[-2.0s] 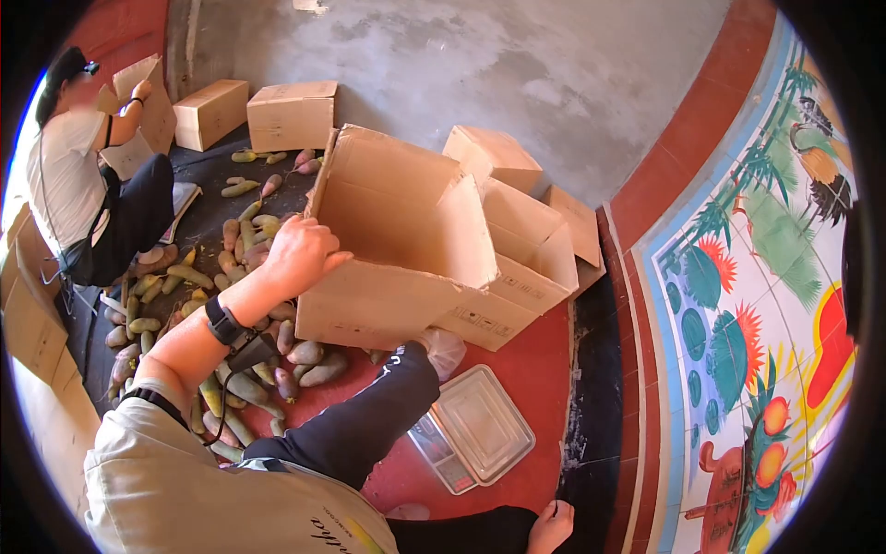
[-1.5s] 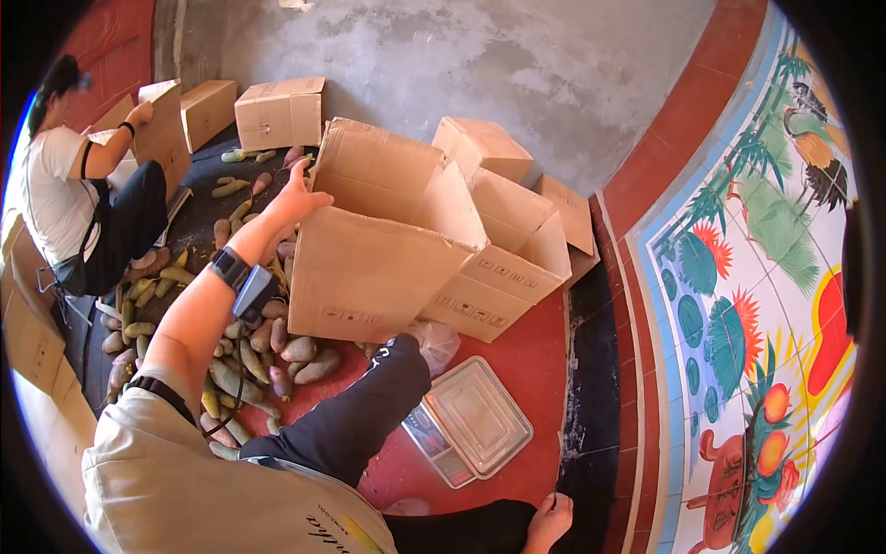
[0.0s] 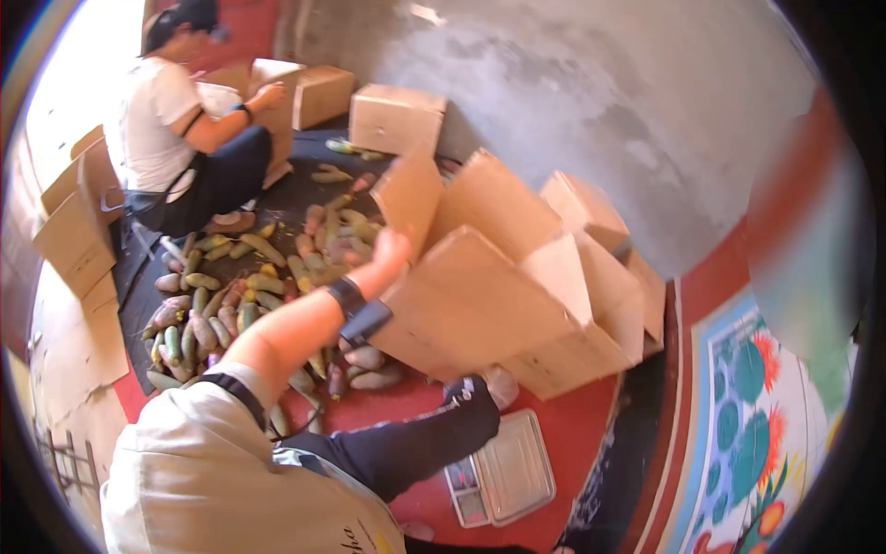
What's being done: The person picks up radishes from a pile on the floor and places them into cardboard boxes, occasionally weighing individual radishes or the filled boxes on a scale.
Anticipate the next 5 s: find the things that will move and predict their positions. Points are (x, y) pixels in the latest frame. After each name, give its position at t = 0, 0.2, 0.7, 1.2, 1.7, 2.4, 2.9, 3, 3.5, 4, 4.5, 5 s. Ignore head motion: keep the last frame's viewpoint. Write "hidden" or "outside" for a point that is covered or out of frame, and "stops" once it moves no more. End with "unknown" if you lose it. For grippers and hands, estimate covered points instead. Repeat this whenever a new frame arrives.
open cardboard box: hidden (472, 280) (566, 286) (650, 357) (663, 455) (592, 459) (572, 452) (571, 451) (569, 461) (575, 459) stops

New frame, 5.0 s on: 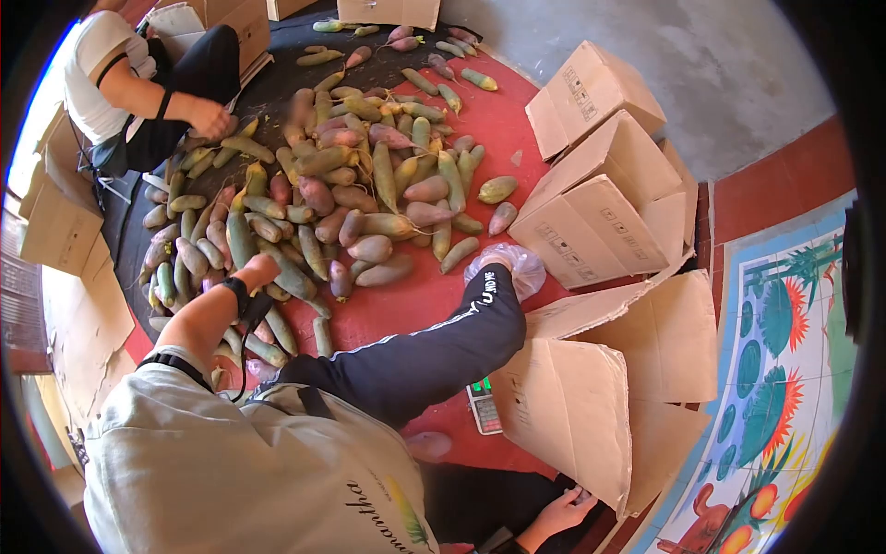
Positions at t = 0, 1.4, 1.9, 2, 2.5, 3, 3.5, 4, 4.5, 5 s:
large green radish with yellow tip: (241, 242) (241, 242) (264, 255) (268, 258) (293, 271) (403, 205) (550, 413) (643, 450) (638, 451) hidden

